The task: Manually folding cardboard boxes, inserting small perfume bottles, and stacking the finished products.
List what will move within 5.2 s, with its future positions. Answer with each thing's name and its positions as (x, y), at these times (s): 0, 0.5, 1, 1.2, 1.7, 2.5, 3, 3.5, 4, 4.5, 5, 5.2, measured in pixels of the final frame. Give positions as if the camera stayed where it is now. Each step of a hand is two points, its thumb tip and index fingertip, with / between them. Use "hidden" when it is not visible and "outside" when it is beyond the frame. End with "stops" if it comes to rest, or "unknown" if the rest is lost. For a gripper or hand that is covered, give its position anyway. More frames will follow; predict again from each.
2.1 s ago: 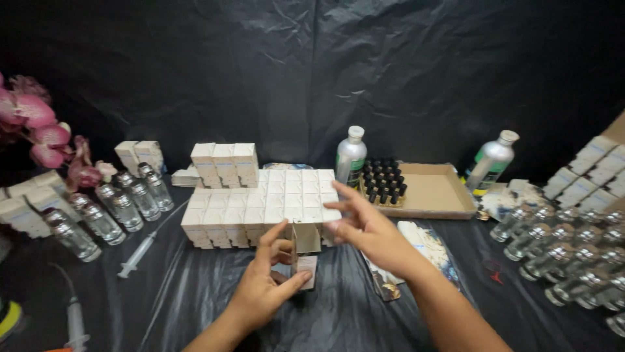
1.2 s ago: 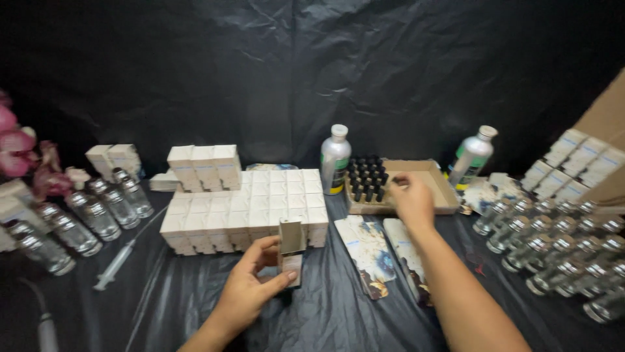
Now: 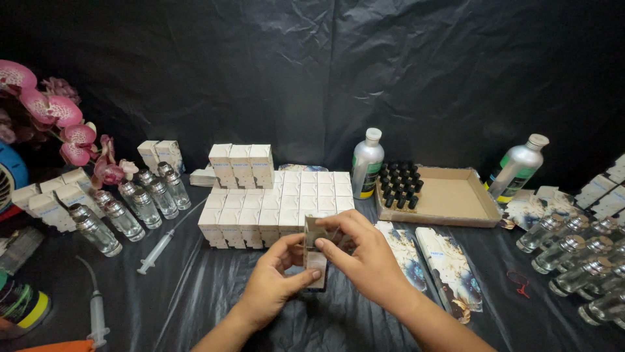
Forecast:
small white and blue printed perfume box: (315, 262) (317, 264) (319, 265) (318, 265) (311, 254) (300, 227) (297, 230) (287, 165) stops
left hand: (319, 274)/(310, 239) (318, 276)/(314, 238) (320, 277)/(306, 236) (319, 277)/(305, 235) (311, 266)/(299, 225) (280, 247)/(270, 221) (280, 236)/(271, 217) (290, 165)/(288, 153) stops
right hand: (320, 242)/(315, 225) (319, 260)/(326, 231) (329, 240)/(319, 236) (328, 241)/(319, 240) (315, 273)/(316, 214) (335, 231)/(334, 229) (328, 234)/(321, 239) (323, 299)/(342, 294) (325, 302)/(338, 296) stops

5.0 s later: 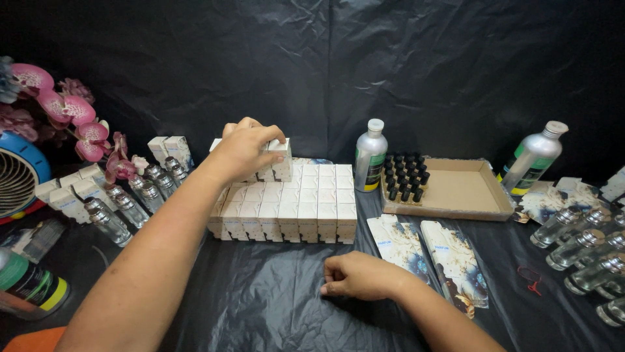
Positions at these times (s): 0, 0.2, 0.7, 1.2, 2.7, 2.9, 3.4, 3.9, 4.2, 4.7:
small white and blue printed perfume box: (400, 249) (400, 249) (400, 249) (395, 258) (307, 246) (311, 256) (323, 251) (317, 236) stops
left hand: (283, 159)/(283, 147) (283, 159)/(284, 147) (282, 150)/(282, 136) (320, 257)/(315, 259) (300, 247)/(301, 229) (302, 251)/(313, 235) (327, 278)/(328, 276) (320, 268)/(321, 275) stops
right hand: (322, 293)/(335, 287) (322, 293)/(334, 288) (331, 289)/(342, 285) (382, 252)/(401, 229) (329, 239)/(328, 234) (325, 237)/(327, 232) (321, 233)/(347, 202) (323, 236)/(318, 229) (318, 243)/(315, 240) (316, 246)/(312, 245)

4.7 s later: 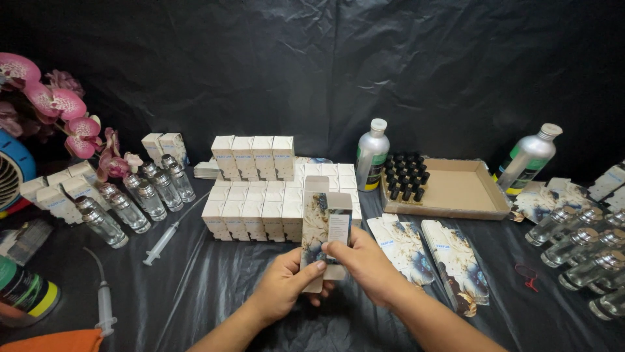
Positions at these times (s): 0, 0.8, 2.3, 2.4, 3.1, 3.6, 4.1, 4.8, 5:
small white and blue printed perfume box: (325, 233) (325, 234) (313, 235) (312, 232) (318, 239) (342, 262) (333, 255) (323, 253) (320, 251)
left hand: (323, 264)/(324, 272) (322, 265)/(325, 269) (283, 233)/(281, 221) (271, 226)/(276, 216) (299, 244)/(301, 240) (322, 264)/(323, 264) (317, 264)/(317, 255) (314, 254)/(312, 234) (309, 250)/(311, 235)
right hand: (323, 245)/(319, 244) (328, 244)/(319, 236) (340, 245)/(340, 217) (337, 239)/(340, 222) (326, 254)/(322, 222) (325, 249)/(322, 221) (330, 232)/(327, 201) (334, 225)/(332, 205) (335, 226)/(345, 210)

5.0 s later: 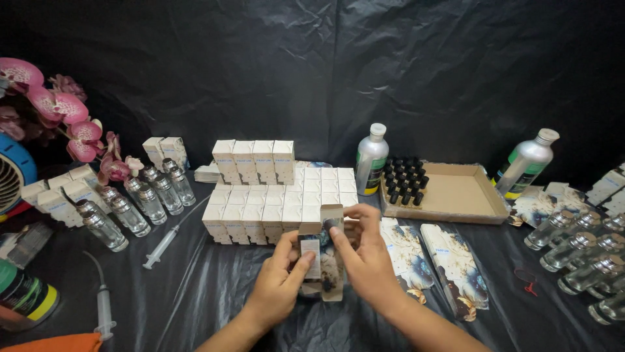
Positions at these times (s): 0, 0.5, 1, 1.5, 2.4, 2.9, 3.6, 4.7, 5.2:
small white and blue printed perfume box: (321, 255) (314, 261) (324, 271) (319, 269) (336, 288) (334, 289) (329, 288) stops
left hand: (310, 254)/(312, 239) (302, 250)/(306, 225) (309, 263)/(309, 242) (309, 259)/(312, 228) (328, 284)/(331, 261) (327, 283)/(332, 261) (321, 280)/(330, 259) stops
right hand: (336, 231)/(346, 215) (333, 236)/(332, 239) (339, 228)/(336, 233) (330, 238)/(321, 241) (326, 241)/(326, 234) (329, 238)/(325, 235) (339, 237)/(323, 230) (332, 238)/(325, 231) (337, 240)/(322, 231)

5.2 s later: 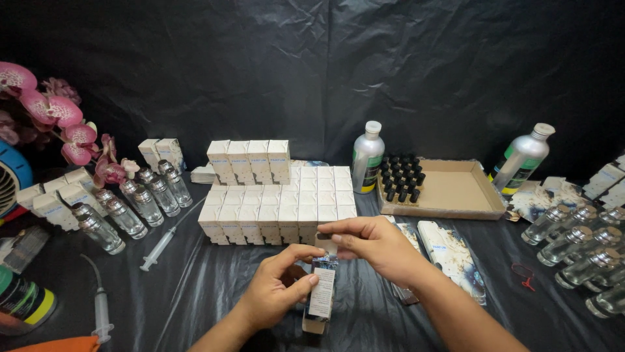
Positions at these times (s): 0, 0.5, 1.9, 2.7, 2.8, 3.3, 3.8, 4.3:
small white and blue printed perfume box: (321, 286) (320, 283) (322, 252) (330, 277) stops
left hand: (315, 278)/(323, 257) (312, 271)/(314, 249) (327, 288)/(305, 222) (328, 293)/(330, 251) (330, 296)/(332, 254) (328, 294)/(332, 252) (325, 290)/(329, 249) (328, 294)/(333, 253)

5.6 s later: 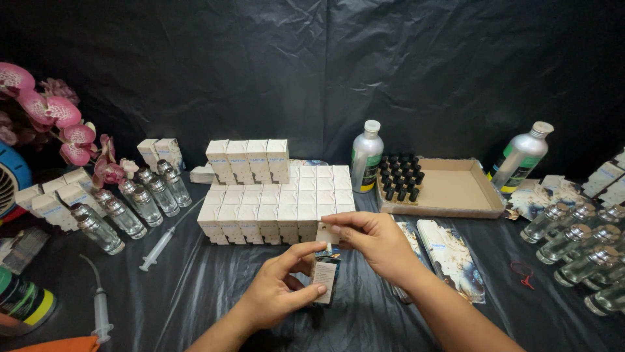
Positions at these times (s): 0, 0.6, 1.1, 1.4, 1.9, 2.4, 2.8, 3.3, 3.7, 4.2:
small white and blue printed perfume box: (324, 274) (320, 268) (316, 271) (315, 269) (317, 255) (314, 250) (314, 249) (317, 248) (317, 253) (314, 253)
small perfume bottle with black cap: (419, 178) (419, 178) (419, 178) (419, 178) (419, 178) (425, 179) (428, 179) (429, 162) (329, 211) (313, 230)
left hand: (323, 289)/(326, 247) (320, 281)/(320, 241) (317, 289)/(327, 251) (319, 287)/(310, 235) (316, 270)/(298, 219) (313, 267)/(303, 225) stops
right hand: (333, 229)/(323, 221) (335, 226)/(325, 210) (316, 260)/(312, 215) (321, 246)/(316, 208) (330, 235)/(323, 202) (388, 191)/(386, 173) (425, 177)/(426, 166) (431, 159)/(436, 151) (338, 199)/(341, 187) (314, 233)/(313, 221)

